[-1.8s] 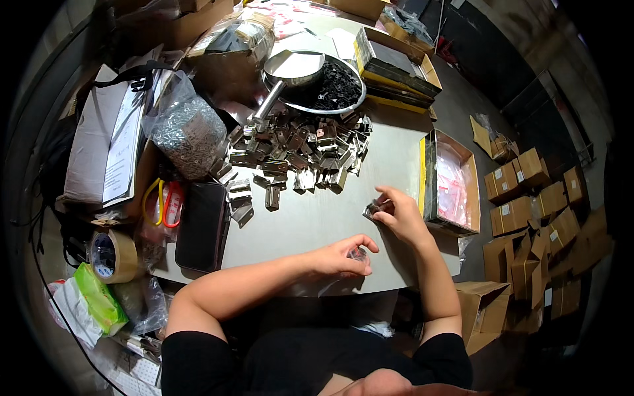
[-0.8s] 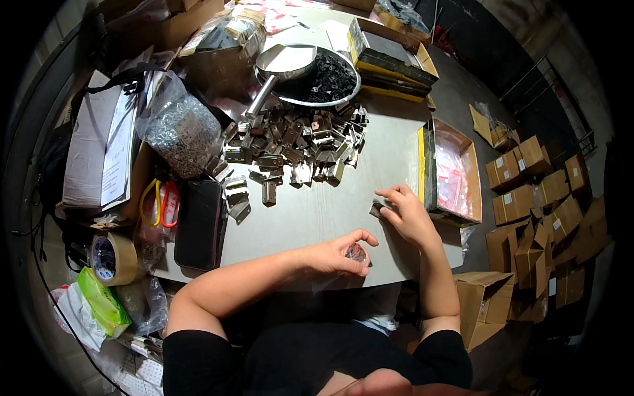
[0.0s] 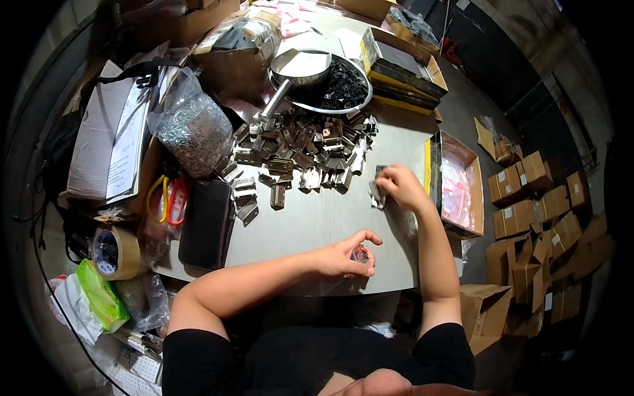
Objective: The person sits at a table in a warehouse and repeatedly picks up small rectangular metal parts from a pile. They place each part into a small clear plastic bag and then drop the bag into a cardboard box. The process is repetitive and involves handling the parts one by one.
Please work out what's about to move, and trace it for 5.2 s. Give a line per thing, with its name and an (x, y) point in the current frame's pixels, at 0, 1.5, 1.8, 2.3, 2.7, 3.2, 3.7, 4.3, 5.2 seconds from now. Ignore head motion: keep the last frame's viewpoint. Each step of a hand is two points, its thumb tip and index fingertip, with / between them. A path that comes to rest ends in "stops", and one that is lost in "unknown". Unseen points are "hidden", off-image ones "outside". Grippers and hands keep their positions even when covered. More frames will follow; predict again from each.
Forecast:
small clear zip bag: (359, 257) (360, 270) (360, 272) (359, 267) (357, 254) (357, 256) (360, 253) (358, 242) (355, 241)
rectangular metal part: (377, 200) (363, 265) hidden hidden hidden hidden hidden hidden hidden
rectangular metal part: (376, 186) (372, 235) (371, 238) (395, 220) (387, 219) (374, 253) (367, 250) hidden hidden
rectangular metal part: (381, 172) (387, 220) (387, 220) (387, 220) (386, 222) (374, 255) hidden hidden hidden
left hand: (374, 274)/(380, 246) (375, 288)/(383, 258) (371, 290)/(380, 269) (372, 285)/(378, 266) (374, 269)/(374, 245) (367, 279)/(371, 248) (375, 265)/(373, 245) (368, 265)/(373, 231) (358, 232)/(356, 233)
right hand: (378, 181)/(382, 183) (373, 269)/(370, 255) (379, 245)/(379, 236) (397, 222)/(401, 219) (385, 230)/(391, 222) (374, 258)/(371, 252) (365, 255)/(366, 242) (368, 256)/(374, 251) (364, 240)/(368, 235)

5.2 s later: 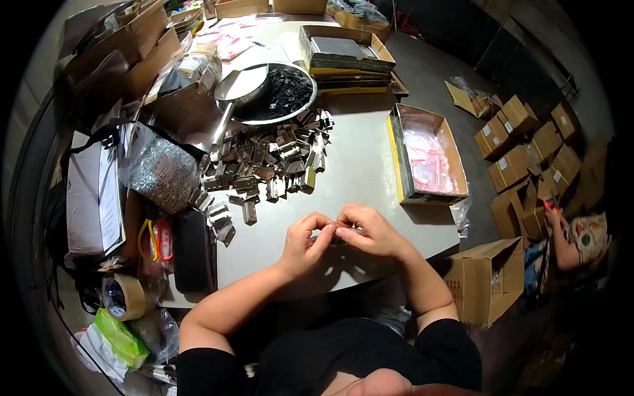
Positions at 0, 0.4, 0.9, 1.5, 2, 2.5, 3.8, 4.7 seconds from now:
small clear zip bag: (332, 236) (381, 248) hidden hidden hidden hidden hidden hidden
small clear zip bag: hidden hidden hidden (431, 152) (348, 220) (355, 240) (345, 249) (339, 246)
left hand: (332, 227)/(331, 228) (328, 225)/(328, 226) (335, 230)/(332, 224) (339, 231)/(335, 224) (340, 231)/(341, 223) (344, 239)/(355, 231) (349, 255)/(350, 231) (354, 256)/(346, 233)
right hand: (339, 233)/(344, 227) (404, 246)/(410, 246) (484, 208)/(487, 208) (425, 155)/(431, 157) (348, 217)/(357, 205) (300, 177)/(295, 147) (352, 276)/(350, 254) (363, 206)/(358, 193)

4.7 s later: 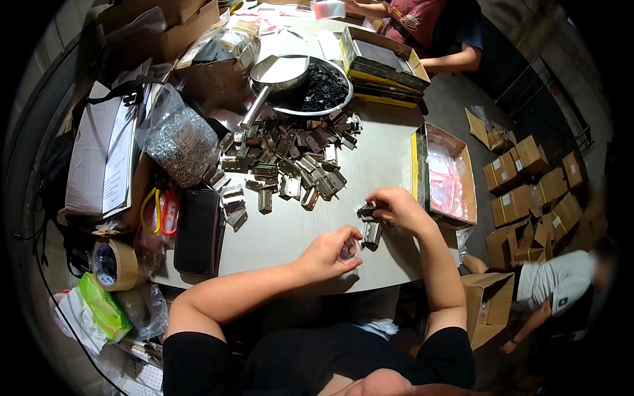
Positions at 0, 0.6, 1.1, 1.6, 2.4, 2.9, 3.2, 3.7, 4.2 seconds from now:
rectangular metal part: (367, 211) (352, 256) hidden hidden hidden hidden hidden hidden hidden
rectangular metal part: (383, 199) (383, 199) (390, 186) (383, 185) (370, 189) (352, 249) hidden hidden hidden
rectangular metal part: (390, 215) (390, 215) (390, 215) (390, 215) (390, 215) (390, 215) (390, 221) (354, 246) hidden
left hand: (361, 263)/(357, 239) (363, 278)/(368, 258) (363, 275)/(368, 257) (363, 275)/(368, 257) (363, 268)/(365, 244) (363, 270)/(365, 243) (364, 270)/(366, 244) (363, 270)/(364, 238) (362, 259)/(359, 230)
right hand: (377, 215)/(374, 202) (363, 258)/(357, 249) (393, 192)/(397, 187) (392, 186)/(391, 183) (373, 200)/(378, 193) (379, 248)/(367, 236) (397, 224)/(386, 210) (361, 246)/(360, 238) (383, 231)/(382, 216)

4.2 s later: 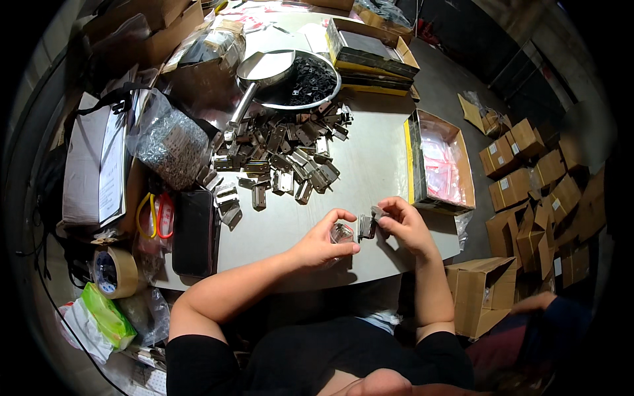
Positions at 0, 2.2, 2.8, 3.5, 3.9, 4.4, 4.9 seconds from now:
small clear zip bag: (342, 234) (336, 221) (334, 218) (505, 253) hidden hidden hidden
small clear zip bag: hidden hidden hidden hidden hidden (454, 157) (359, 261)
left hand: (360, 250)/(355, 221) (349, 237)/(345, 209) (331, 209)/(331, 211) (333, 217)/(331, 210) (336, 216)/(334, 209) (343, 225)/(340, 215) (350, 241)/(354, 238)
right hand: (380, 221)/(378, 206) (346, 234)/(351, 226) (339, 215)/(346, 208) (514, 257)/(515, 263) (441, 168)/(442, 160) (441, 164)/(442, 174) (366, 254)/(369, 253)

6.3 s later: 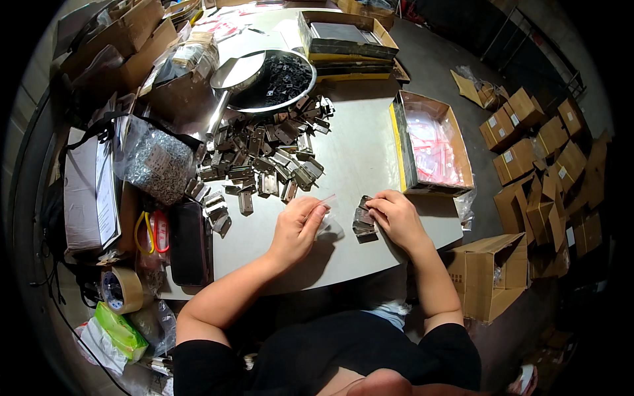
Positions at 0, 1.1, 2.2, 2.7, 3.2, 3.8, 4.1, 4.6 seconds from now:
small clear zip bag: (328, 220) (323, 223) (334, 241) (332, 236) (334, 243) (331, 235) (329, 232) (329, 231)
rectangular metal part: (364, 229) (364, 229) (364, 229) (364, 229) (364, 229) (364, 229) (361, 233) (358, 244)
rectangular metal part: (367, 205) (363, 211) (355, 227) (361, 217) (341, 235) hidden hidden hidden
rectangular metal part: hidden hidden hidden hidden (346, 206) (351, 204) (372, 227) (357, 230)
left hand: (321, 209)/(324, 207) (338, 232)/(333, 218) (346, 248)/(343, 236) (348, 246)/(345, 228) (350, 257)/(356, 235) (347, 247)/(345, 228) (346, 243)/(338, 220) (345, 241)/(339, 220)
right hand: (373, 212)/(373, 205) (365, 223)/(370, 206) (362, 230)/(361, 220) (369, 213)/(365, 207) (345, 236)/(340, 226) (356, 211)/(362, 201) (365, 232)/(375, 219) (366, 241)/(365, 235)

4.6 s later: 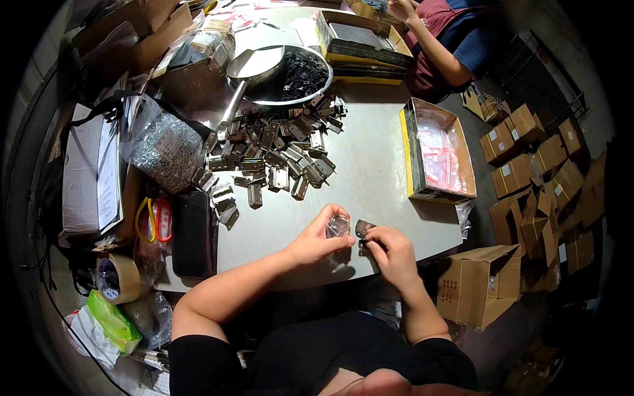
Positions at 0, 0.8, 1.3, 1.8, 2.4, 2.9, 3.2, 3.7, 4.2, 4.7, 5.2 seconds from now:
small clear zip bag: (338, 229) (337, 229) (341, 238) (345, 245) (345, 244) (344, 244) (344, 243) stops
rectangular metal part: (365, 244) (357, 246) (356, 233) hidden hidden hidden hidden hidden hidden hidden hidden
rectangular metal part: hidden hidden hidden hidden (368, 205) (368, 213) (362, 215) (377, 216) (380, 181) (374, 186) hidden
left hand: (354, 240)/(347, 219) (347, 238)/(345, 216) (355, 255)/(355, 224) (358, 262)/(361, 238) (359, 261)/(362, 237) (358, 262)/(362, 238) (358, 261)/(361, 237) (358, 260)/(360, 237) (358, 260)/(361, 238) (358, 260)/(360, 237) (358, 257)/(358, 232)
right hand: (372, 241)/(372, 235) (360, 249)/(364, 239) (369, 235)/(368, 226) (330, 171)/(336, 170) (375, 203)/(374, 186) (377, 222)/(378, 221) (369, 225)/(376, 214) (370, 217)/(376, 210) (383, 181)/(387, 177) (374, 184)/(376, 186) (367, 204)/(367, 197)

